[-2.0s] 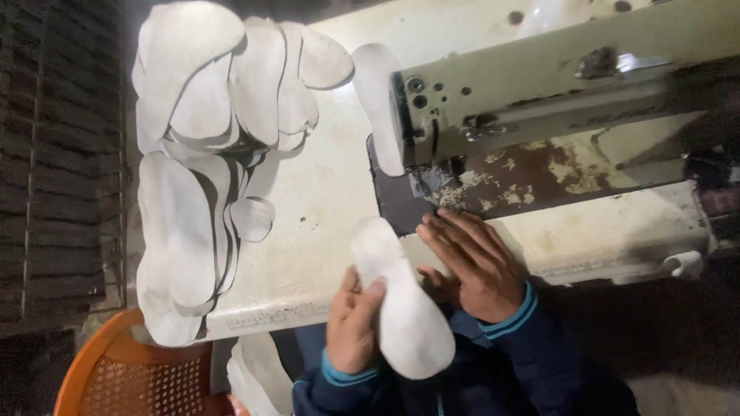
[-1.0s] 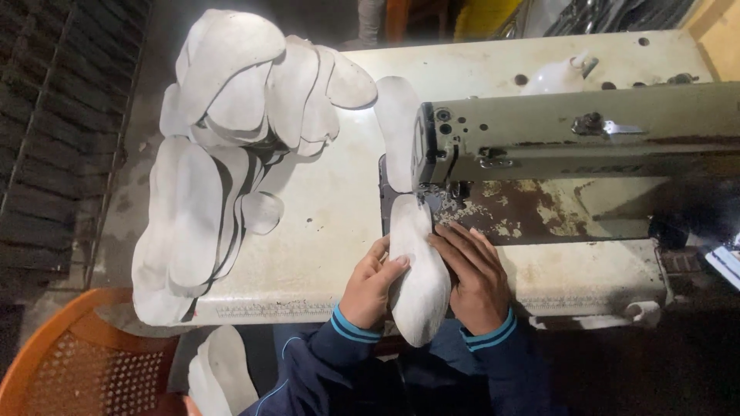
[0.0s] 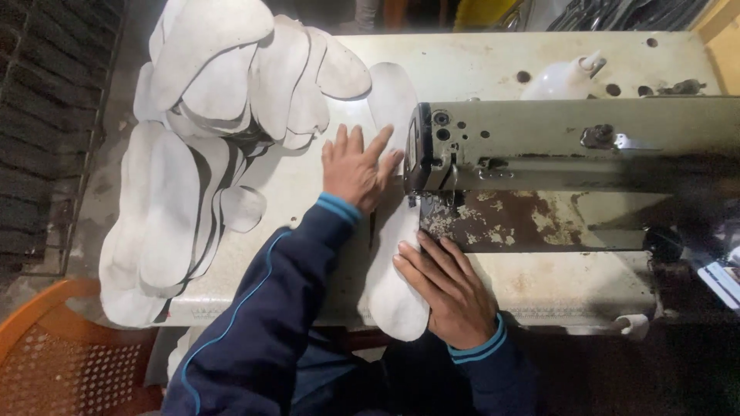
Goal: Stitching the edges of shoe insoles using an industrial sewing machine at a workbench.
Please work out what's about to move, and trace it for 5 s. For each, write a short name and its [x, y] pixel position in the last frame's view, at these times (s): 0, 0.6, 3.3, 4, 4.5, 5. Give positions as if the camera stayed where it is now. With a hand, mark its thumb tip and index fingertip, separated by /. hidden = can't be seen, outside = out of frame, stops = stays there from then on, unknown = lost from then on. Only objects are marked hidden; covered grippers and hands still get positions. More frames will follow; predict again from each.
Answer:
white shoe insole: [392, 113] [361, 48] [160, 228] stops
white shoe insole: [399, 261] [399, 235] [351, 163] [393, 167] [449, 173] [449, 173]
grayish white shoe insole: hidden hidden hidden [9, 352] [362, 287] [403, 301]
left hand: [398, 154]/[388, 126] [351, 107]/[356, 74] [179, 303]/[164, 315] [101, 239]/[64, 250] [333, 300]/[334, 294] [381, 313]/[354, 268]
right hand: [424, 277]/[394, 259] [437, 278]/[397, 259] [389, 294]/[398, 246] [392, 292]/[402, 245] [405, 288]/[419, 251] [434, 273]/[416, 256]

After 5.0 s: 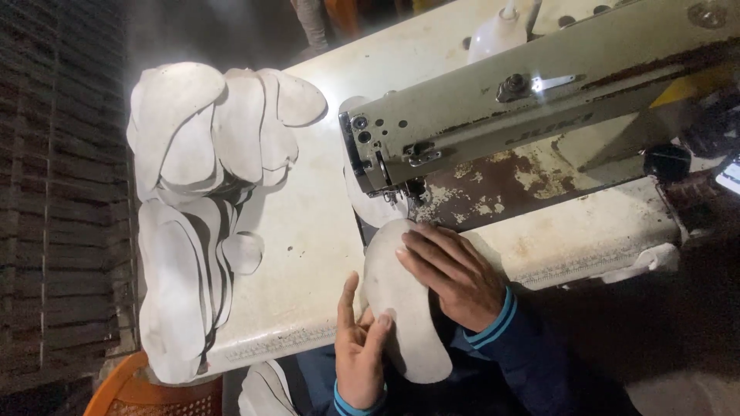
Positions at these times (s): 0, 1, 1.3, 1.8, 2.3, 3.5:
white shoe insole: [363, 179] [363, 179] [363, 179] [363, 179] [363, 179] [160, 84]
grayish white shoe insole: [402, 298] [427, 302] [422, 292] [412, 286] [402, 269] [394, 258]
left hand: [385, 315]/[354, 278] [408, 317]/[396, 275] [404, 306]/[391, 266] [397, 305]/[394, 275] [336, 220]/[328, 200] [171, 125]/[142, 94]
right hand: [422, 263]/[400, 252] [433, 255]/[415, 242] [433, 255]/[415, 242] [423, 262]/[404, 254] [425, 268]/[401, 253] [407, 291]/[396, 255]

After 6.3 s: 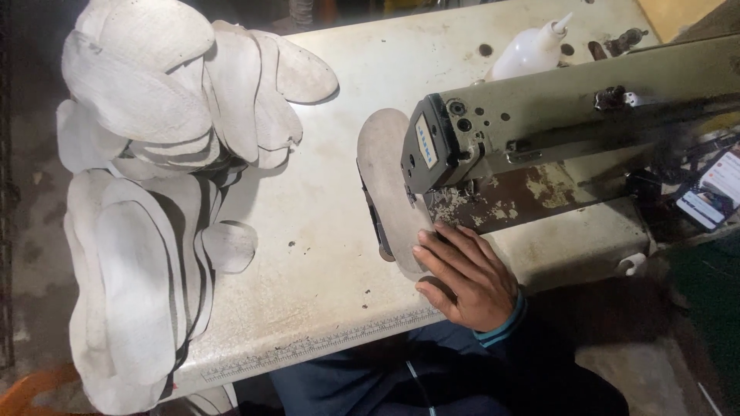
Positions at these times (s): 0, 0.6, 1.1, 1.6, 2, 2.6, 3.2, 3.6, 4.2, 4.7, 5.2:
grayish white shoe insole: [391, 191] [414, 185] [435, 190] [433, 171] [448, 93] [448, 93] [448, 93] [448, 93] [448, 93] [374, 98] [365, 197]
white shoe insole: hidden hidden [374, 336] [413, 326] [422, 319] [443, 305] [443, 283] [440, 271] [430, 261] [422, 243] [424, 231]
right hand: [418, 285]/[413, 249] [416, 290]/[420, 245] [416, 288]/[424, 243] [419, 283]/[426, 245] [422, 280]/[428, 246] [451, 259]/[443, 245] [457, 258]/[447, 241] [468, 262]/[446, 242] [446, 295]/[418, 269] [448, 297]/[420, 270] [432, 291]/[422, 269]

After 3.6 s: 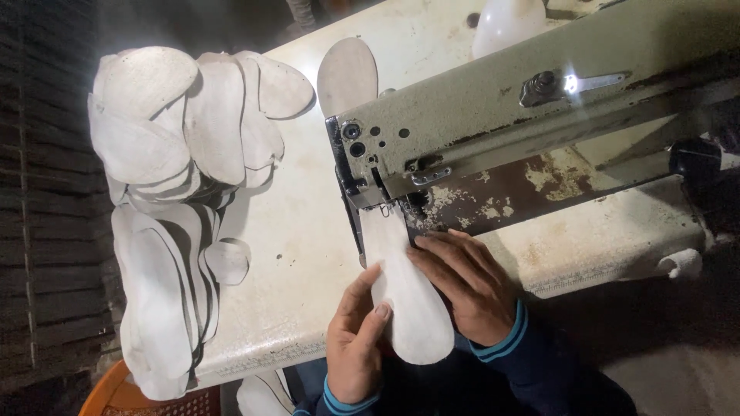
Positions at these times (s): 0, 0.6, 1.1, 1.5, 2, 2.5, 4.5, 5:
grayish white shoe insole: [348, 101] [348, 101] [340, 101] [315, 212] [304, 256] [75, 277] [146, 294] [146, 294]
white shoe insole: [401, 281] [395, 270] [389, 250] [389, 238] [377, 232] [368, 219] [337, 145] [337, 145]
left hand: [385, 307]/[377, 270] [329, 272]/[328, 251] [341, 154]/[338, 126] [323, 256]/[307, 228] [301, 294]/[285, 273] [86, 338]/[75, 331] unknown
right hand: [431, 271]/[410, 250] [428, 300]/[391, 276] [434, 302]/[393, 277] [412, 296]/[395, 275] [406, 295]/[392, 270] [407, 294]/[393, 270] [395, 298]/[393, 252] [391, 300]/[391, 251]

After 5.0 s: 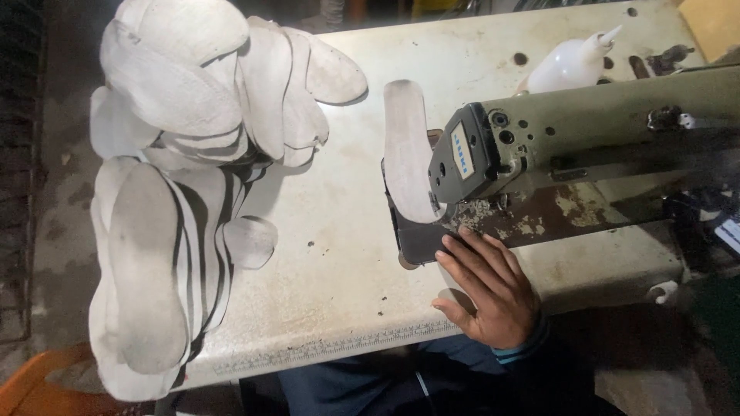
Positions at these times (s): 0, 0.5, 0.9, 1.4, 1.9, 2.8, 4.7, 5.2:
white shoe insole: hidden [296, 341] [472, 302] [471, 276] [475, 283] [477, 267] [423, 201] [432, 186]
right hand: [432, 302]/[438, 254] [436, 303]/[448, 256] [479, 286]/[454, 265] [475, 257]/[459, 237] [484, 260]/[458, 242] [472, 290]/[447, 268] [458, 282]/[443, 262] [457, 280]/[445, 253]

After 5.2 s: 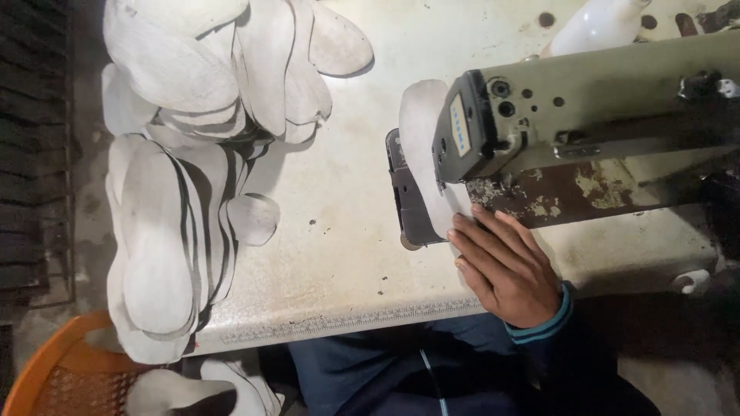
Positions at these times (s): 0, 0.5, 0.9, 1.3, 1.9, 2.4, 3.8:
white shoe insole: [430, 164] [450, 168] [466, 142] [482, 70] [482, 70] [482, 70] [413, 64]
white shoe insole: hidden [209, 312] [431, 301] [444, 308] [461, 290] [467, 281] [450, 252]
right hand: [459, 263]/[447, 234] [457, 271]/[457, 231] [466, 267]/[461, 239] [470, 262]/[459, 239] [495, 251]/[475, 230] [498, 251]/[479, 231] [453, 292]/[457, 251]

